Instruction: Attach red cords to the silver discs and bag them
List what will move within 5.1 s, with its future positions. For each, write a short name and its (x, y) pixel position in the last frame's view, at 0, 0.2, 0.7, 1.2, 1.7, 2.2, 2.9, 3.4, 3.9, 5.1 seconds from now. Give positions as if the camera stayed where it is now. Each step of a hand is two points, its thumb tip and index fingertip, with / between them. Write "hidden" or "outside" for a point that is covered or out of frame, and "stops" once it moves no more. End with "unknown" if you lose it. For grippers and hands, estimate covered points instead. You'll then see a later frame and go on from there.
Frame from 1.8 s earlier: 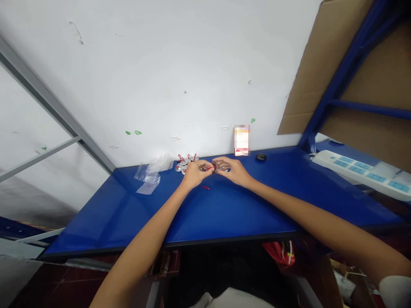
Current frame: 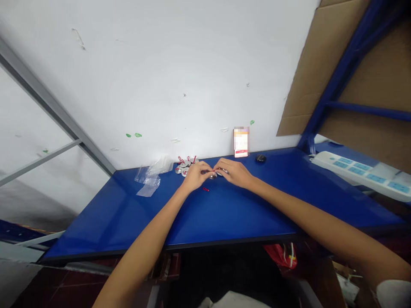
silver disc: (213, 175) (190, 168) (189, 171) hidden hidden hidden hidden hidden hidden hidden
red cord: (214, 170) (192, 161) hidden hidden hidden hidden hidden hidden hidden hidden
red cord: (206, 189) (206, 189) (206, 189) (208, 189) (205, 168) (211, 168) (212, 168) (213, 168) (213, 168) (211, 171)
silver disc: (223, 172) (223, 172) (223, 172) (218, 171) (214, 171) (213, 170) (213, 171) (214, 172) (207, 173) (207, 176)
left hand: (215, 173)/(215, 174) (196, 161)/(196, 162) (193, 162)/(193, 161) (211, 193)/(211, 188) (208, 170)/(208, 166) (211, 170)/(211, 169) (212, 169)/(214, 169) (212, 170)/(214, 170) (216, 166)/(212, 166) (211, 172)/(212, 174)

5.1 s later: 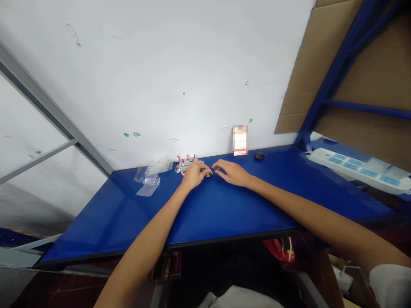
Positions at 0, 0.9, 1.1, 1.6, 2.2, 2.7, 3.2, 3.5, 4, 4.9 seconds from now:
silver disc: (209, 174) (188, 163) hidden hidden hidden hidden hidden hidden hidden hidden
silver disc with red cord: hidden hidden hidden hidden (198, 165) (205, 167) (213, 168) (212, 171) (200, 170) (200, 172)
left hand: (210, 170)/(211, 172) (190, 157)/(191, 158) (193, 165)/(195, 165) (193, 165)/(196, 164) (200, 167)/(202, 167) (206, 165)/(206, 167) (214, 167)/(213, 167) (213, 170)/(212, 170) (199, 168)/(199, 165) (147, 167)/(142, 168)

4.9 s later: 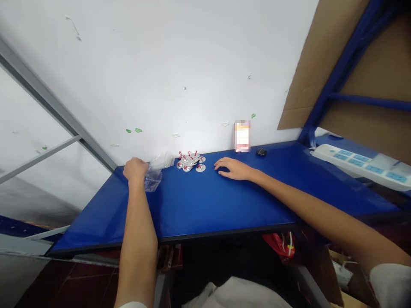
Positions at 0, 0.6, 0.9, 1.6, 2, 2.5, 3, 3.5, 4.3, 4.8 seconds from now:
small clear zip bag: (146, 171) (211, 161) (216, 160) (216, 162) (215, 164) (216, 163) (216, 164) (215, 165) (216, 166) (214, 162)
silver disc with red cord: (200, 169) (200, 169) (200, 169) (200, 169) (200, 169) (200, 169) (202, 167) (199, 163) (220, 167) (221, 166)
left hand: (149, 163)/(144, 164) (211, 157)/(212, 161) (216, 157)/(217, 160) (222, 165)/(221, 166) (223, 166)/(219, 169) (204, 157)/(206, 160) (198, 169)/(199, 169) (201, 162)/(200, 163) (217, 163)/(215, 162) (185, 160)/(186, 161)
right hand: (219, 173)/(215, 172) (211, 175)/(205, 154) (220, 170)/(217, 148) (216, 173)/(216, 159) (215, 174)/(216, 162) (219, 170)/(219, 161) stops

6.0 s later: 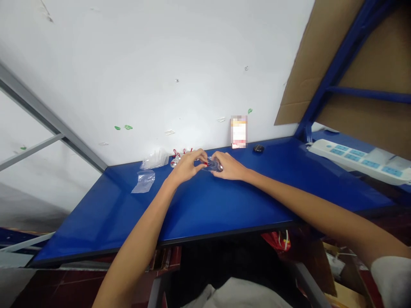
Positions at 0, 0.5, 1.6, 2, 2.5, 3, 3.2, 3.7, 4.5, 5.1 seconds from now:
silver disc with red cord: (219, 167) (219, 168) (219, 167) (219, 166) (218, 166) (212, 164) (208, 166) (210, 170) stops
silver disc with red cord: (207, 164) (214, 166) (216, 166) (218, 165) (217, 166) (214, 164) (214, 166) (214, 170) stops
left hand: (207, 165)/(210, 162) (208, 167)/(216, 166) (214, 160)/(216, 162) (179, 149)/(182, 152) (197, 155)/(198, 158) (207, 156)/(210, 156) (205, 155)/(208, 152) (206, 157)/(210, 153) (210, 162)/(207, 156) (210, 160)/(211, 163)
right hand: (212, 173)/(213, 162) (213, 173)/(213, 163) (214, 172)/(212, 161) (214, 171)/(213, 161) (210, 173)/(212, 159) (213, 157)/(211, 156) (214, 156)/(211, 157) (215, 157)/(210, 154) (212, 163)/(212, 159) (212, 160)/(210, 160)

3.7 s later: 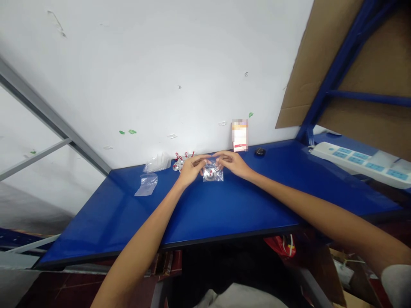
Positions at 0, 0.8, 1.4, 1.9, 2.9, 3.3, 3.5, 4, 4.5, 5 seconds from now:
small clear zip bag: (213, 172) (214, 174) (215, 172) (216, 167) (218, 156) stops
small clear zip bag: (146, 185) (146, 185) (146, 185) (146, 185) (146, 185) (159, 186) (165, 186) (215, 160) (216, 163) (215, 165)
left hand: (208, 161)/(211, 157) (212, 165)/(209, 160) (211, 164)/(213, 166) (196, 158)/(199, 154) (168, 160)/(170, 156) unknown
right hand: (216, 161)/(212, 158) (213, 167)/(214, 163) (213, 164)/(212, 164) (224, 158)/(215, 154) (225, 161)/(218, 163) (223, 160)/(217, 161) (223, 159)/(216, 161) (215, 168)/(211, 146) (217, 169)/(213, 157) (217, 172)/(211, 158)

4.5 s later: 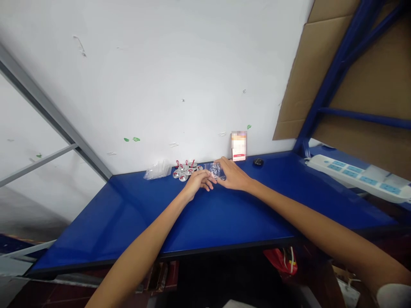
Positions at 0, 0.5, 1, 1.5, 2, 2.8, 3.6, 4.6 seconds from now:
small clear zip bag: (215, 172) (214, 174) (213, 179) (213, 179) (213, 181) (211, 181) (212, 181) (215, 175)
left hand: (211, 175)/(212, 177) (214, 175)/(214, 177) (218, 179)/(214, 184) (217, 179)/(210, 186) (218, 180)/(213, 185) (215, 177)/(209, 183) (219, 185)/(215, 185) (181, 178)/(182, 175)
right hand: (216, 178)/(213, 166) (217, 181)/(211, 166) (216, 185)/(210, 172) (217, 184)/(214, 177) (216, 185)/(213, 177) (213, 188)/(210, 176) (212, 189)/(206, 174) (216, 182)/(215, 175)

